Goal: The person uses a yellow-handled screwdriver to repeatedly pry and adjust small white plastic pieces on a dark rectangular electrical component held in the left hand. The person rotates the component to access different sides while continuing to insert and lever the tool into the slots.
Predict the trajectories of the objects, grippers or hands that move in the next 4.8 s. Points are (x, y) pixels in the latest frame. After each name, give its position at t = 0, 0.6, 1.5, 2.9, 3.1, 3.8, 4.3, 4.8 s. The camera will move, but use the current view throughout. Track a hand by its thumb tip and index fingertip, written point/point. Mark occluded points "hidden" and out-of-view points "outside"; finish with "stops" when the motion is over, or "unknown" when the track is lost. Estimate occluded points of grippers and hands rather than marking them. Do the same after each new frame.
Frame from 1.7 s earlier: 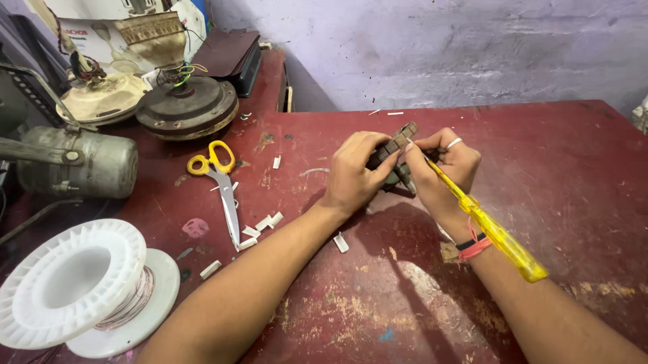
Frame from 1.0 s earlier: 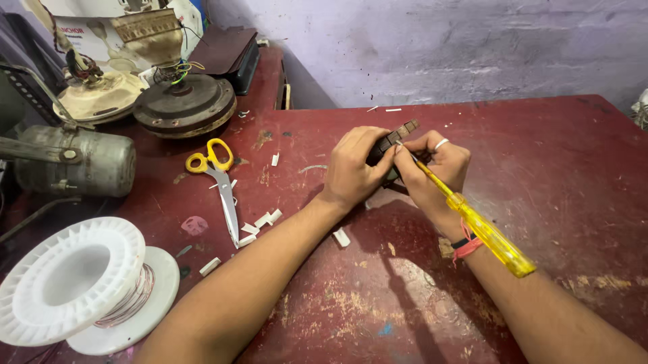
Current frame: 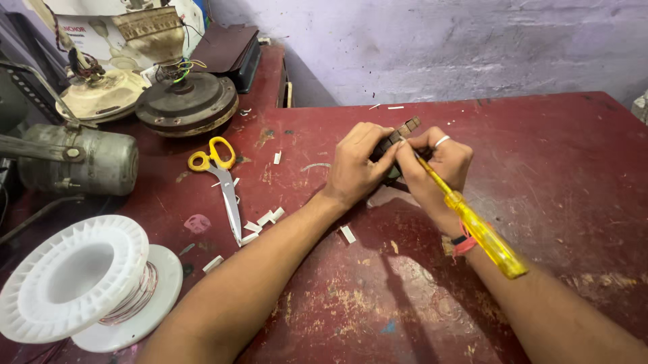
yellow-handled screwdriver: (462, 209) (464, 211) (453, 209) (434, 225) (431, 218) (467, 197) (481, 199) (508, 173)
dark slotted motor stator with shaft: (391, 148) (391, 145) (394, 141) (391, 139) (378, 137) (384, 139) (380, 139) (399, 135)
left hand: (396, 147)/(389, 130) (398, 154)/(389, 140) (398, 149)/(391, 130) (396, 149)/(387, 137) (390, 135)/(375, 132) (377, 120)/(378, 109) (408, 129)/(363, 99) (399, 123)/(393, 102)
right hand: (405, 140)/(409, 147) (402, 140)/(408, 149) (407, 135)/(411, 144) (398, 144)/(405, 152) (392, 141)/(400, 146) (416, 124)/(418, 121) (425, 124)/(428, 128) (439, 115)/(443, 107)

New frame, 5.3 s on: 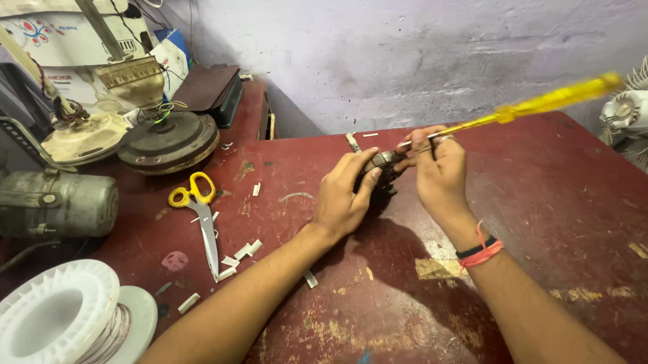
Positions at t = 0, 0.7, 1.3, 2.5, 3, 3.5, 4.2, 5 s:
yellow-handled screwdriver: (508, 113) (488, 110) (464, 105) (458, 106) (463, 111) (460, 108) (464, 102) (470, 115)
left hand: (381, 169)/(377, 148) (382, 174)/(374, 159) (380, 176)/(369, 166) stops
right hand: (418, 132)/(411, 141) (410, 140)/(396, 151) (388, 145)/(391, 152) (385, 144)/(387, 156) (388, 146)/(390, 153) (384, 147)/(385, 159) (389, 143)/(391, 155) (392, 147)/(390, 154)

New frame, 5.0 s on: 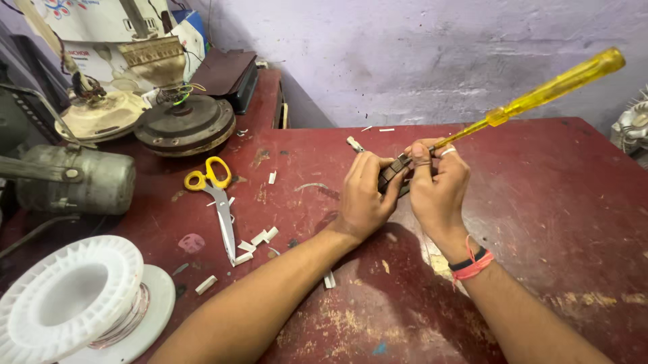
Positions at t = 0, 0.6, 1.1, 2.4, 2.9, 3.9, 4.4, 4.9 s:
yellow-handled screwdriver: (500, 115) (491, 110) (494, 113) (487, 109) (481, 111) (481, 104) (486, 103) (492, 103)

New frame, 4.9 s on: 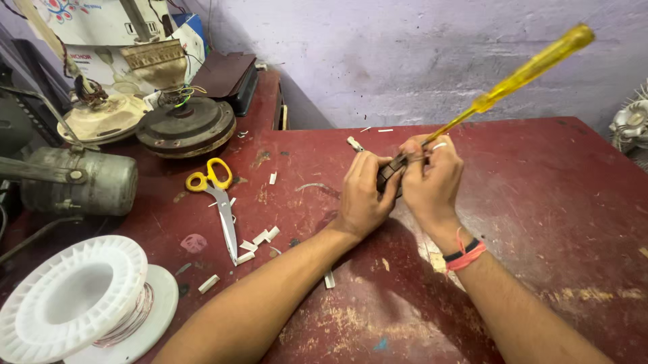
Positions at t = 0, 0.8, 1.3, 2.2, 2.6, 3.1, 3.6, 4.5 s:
yellow-handled screwdriver: (486, 101) (477, 115) (480, 111) (494, 108) (482, 111) (494, 109) (487, 104) (466, 111)

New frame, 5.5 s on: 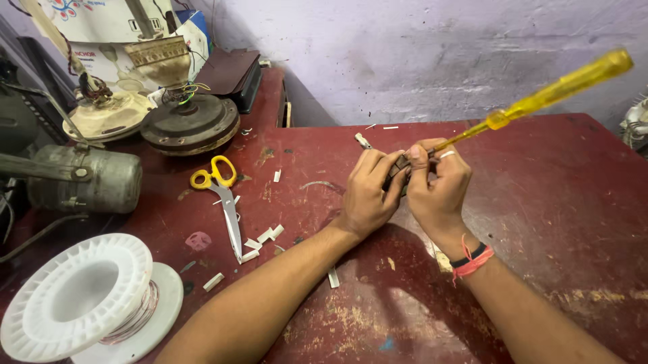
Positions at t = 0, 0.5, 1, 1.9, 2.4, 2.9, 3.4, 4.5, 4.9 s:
yellow-handled screwdriver: (501, 117) (494, 108) (490, 100) (495, 101) (484, 108) (491, 107) (489, 109) (519, 111) (520, 106)
left hand: (406, 171)/(402, 152) (405, 173)/(403, 154) (407, 173)/(403, 154) (407, 174)/(403, 155) (405, 171)/(403, 153) (405, 169)/(402, 152) (405, 172)/(401, 154) (410, 170)/(400, 155) (398, 160)/(384, 142)
right hand: (416, 145)/(415, 152) (413, 143)/(414, 154) (415, 144)/(414, 149) (419, 141)/(417, 147) (409, 144)/(413, 150) (414, 143)/(412, 150) (412, 144)/(413, 151) (432, 141)/(422, 151) (433, 136)/(424, 148)

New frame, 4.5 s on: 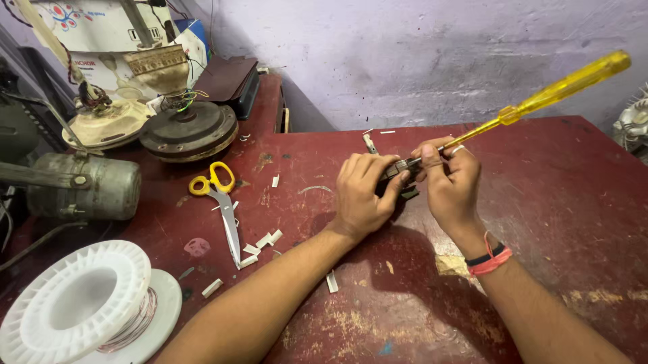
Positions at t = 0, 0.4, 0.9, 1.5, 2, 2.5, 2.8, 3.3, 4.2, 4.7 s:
yellow-handled screwdriver: (511, 114) (512, 109) (502, 158) (498, 128) (495, 112) (479, 120) (484, 122) (491, 123) (484, 121) (440, 109)
dark slotted motor stator with shaft: (397, 175) (396, 173) (387, 170) (390, 173) (390, 174) (387, 175) stops
left hand: (406, 174)/(396, 159) (394, 163)/(380, 146) (393, 162)/(379, 153) (400, 169)/(389, 160) (401, 170)/(391, 159) (398, 169)/(390, 158) stops
right hand: (427, 145)/(418, 155) (428, 139)/(420, 152) (411, 154)/(410, 152) (411, 150)/(411, 152) (412, 146)/(410, 152) (401, 152)/(404, 159) (402, 150)/(405, 154) (406, 146)/(410, 148) (403, 150)/(407, 154) (393, 152)/(405, 156)

